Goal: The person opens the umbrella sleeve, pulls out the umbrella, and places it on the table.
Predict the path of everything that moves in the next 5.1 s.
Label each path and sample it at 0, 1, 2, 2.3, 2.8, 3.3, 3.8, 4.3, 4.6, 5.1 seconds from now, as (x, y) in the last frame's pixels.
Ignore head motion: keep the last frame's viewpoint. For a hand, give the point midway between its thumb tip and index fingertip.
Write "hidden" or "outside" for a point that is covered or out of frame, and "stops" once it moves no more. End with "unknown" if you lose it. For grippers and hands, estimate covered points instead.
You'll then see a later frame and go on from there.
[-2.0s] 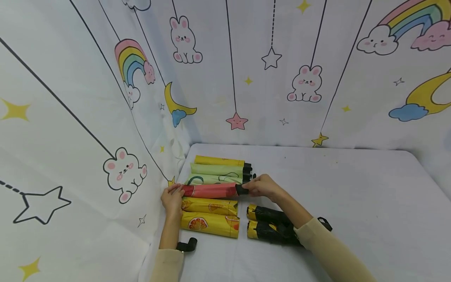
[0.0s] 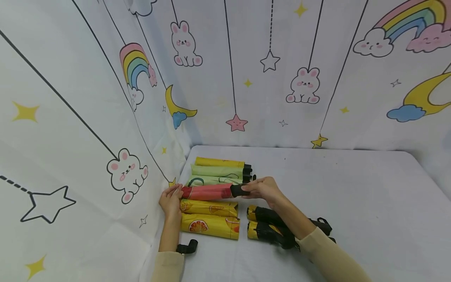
black folded umbrella with red tip: (240, 190) (242, 190) (246, 192) (249, 192) (252, 192) (255, 193) (257, 193) (261, 193) (263, 192) (270, 193)
right hand: (244, 188) (251, 188) (262, 189) (266, 190) (272, 190) (275, 191) (281, 192) (287, 193) (293, 193) (303, 195)

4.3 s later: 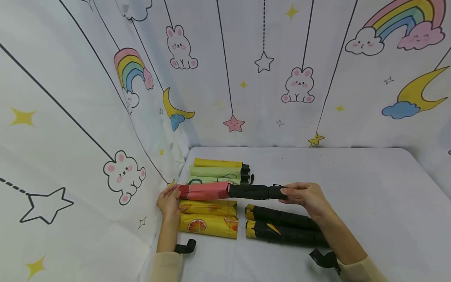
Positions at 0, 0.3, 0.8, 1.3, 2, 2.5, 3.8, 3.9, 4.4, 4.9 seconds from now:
black folded umbrella with red tip: (257, 192) (260, 191) (264, 192) (273, 190) (285, 200) (285, 202) (279, 206) stops
right hand: (283, 191) (288, 191) (299, 193) (312, 193) (324, 202) (325, 203) (312, 194) (307, 192) (286, 184) (267, 180)

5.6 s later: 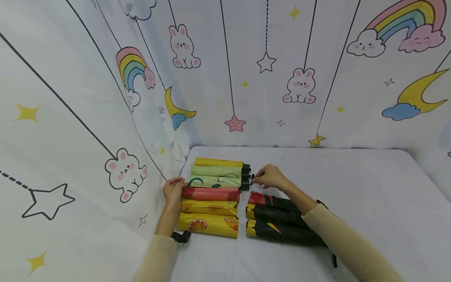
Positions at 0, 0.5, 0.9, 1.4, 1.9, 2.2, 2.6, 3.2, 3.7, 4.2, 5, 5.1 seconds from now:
black folded umbrella with pink tip: (245, 186) (245, 186) (245, 185) (244, 185) (242, 181) (239, 179) (237, 179) (237, 180) (237, 180) (239, 179) (242, 178) (242, 178)
right hand: (255, 181) (251, 184) (248, 188) (248, 183) (245, 179) (242, 176) (241, 176) (240, 178) (240, 178) (243, 177) (249, 176) (250, 176)

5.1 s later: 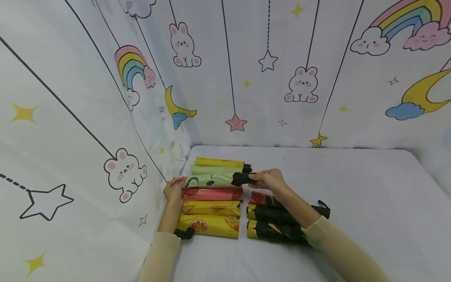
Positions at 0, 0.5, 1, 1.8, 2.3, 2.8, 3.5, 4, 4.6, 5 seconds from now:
black folded umbrella with pink tip: (243, 179) (247, 177) (249, 178) (253, 178) (254, 179) (256, 179) (261, 179) (266, 178) (274, 180) (280, 182)
right hand: (251, 176) (257, 175) (260, 176) (267, 176) (270, 177) (273, 176) (282, 176) (291, 176) (303, 179) (313, 182)

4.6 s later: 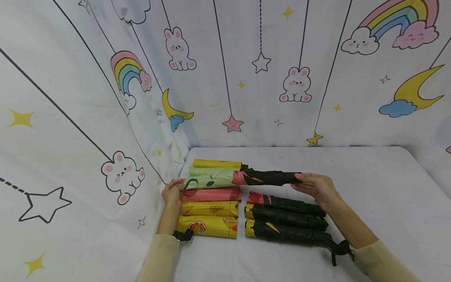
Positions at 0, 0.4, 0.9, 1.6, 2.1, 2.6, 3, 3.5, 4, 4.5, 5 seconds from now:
black folded umbrella with pink tip: (267, 178) (273, 180) (282, 185) (286, 190) (285, 192) (255, 186) stops
left hand: (182, 181) (183, 182) (182, 182) (183, 183) (183, 184) (184, 184) (182, 182) (181, 178) (185, 175) (188, 174) (190, 174)
right hand: (299, 177) (308, 180) (318, 186) (324, 193) (321, 194) (320, 193) (314, 182) (291, 177) (267, 171) (257, 174) (248, 176)

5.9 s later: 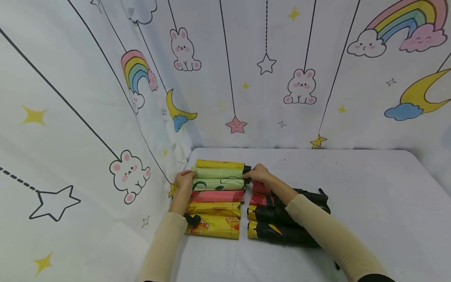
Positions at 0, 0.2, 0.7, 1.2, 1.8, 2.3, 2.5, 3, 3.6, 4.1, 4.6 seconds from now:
black folded umbrella: (246, 175) (246, 176) (244, 173) (239, 168) (237, 169) (237, 169) (238, 169) (240, 169) (242, 169) (245, 168) (249, 168)
right hand: (248, 176) (247, 177) (247, 175) (244, 167) (241, 167) (241, 167) (242, 167) (246, 166) (250, 165) (255, 164) (262, 164)

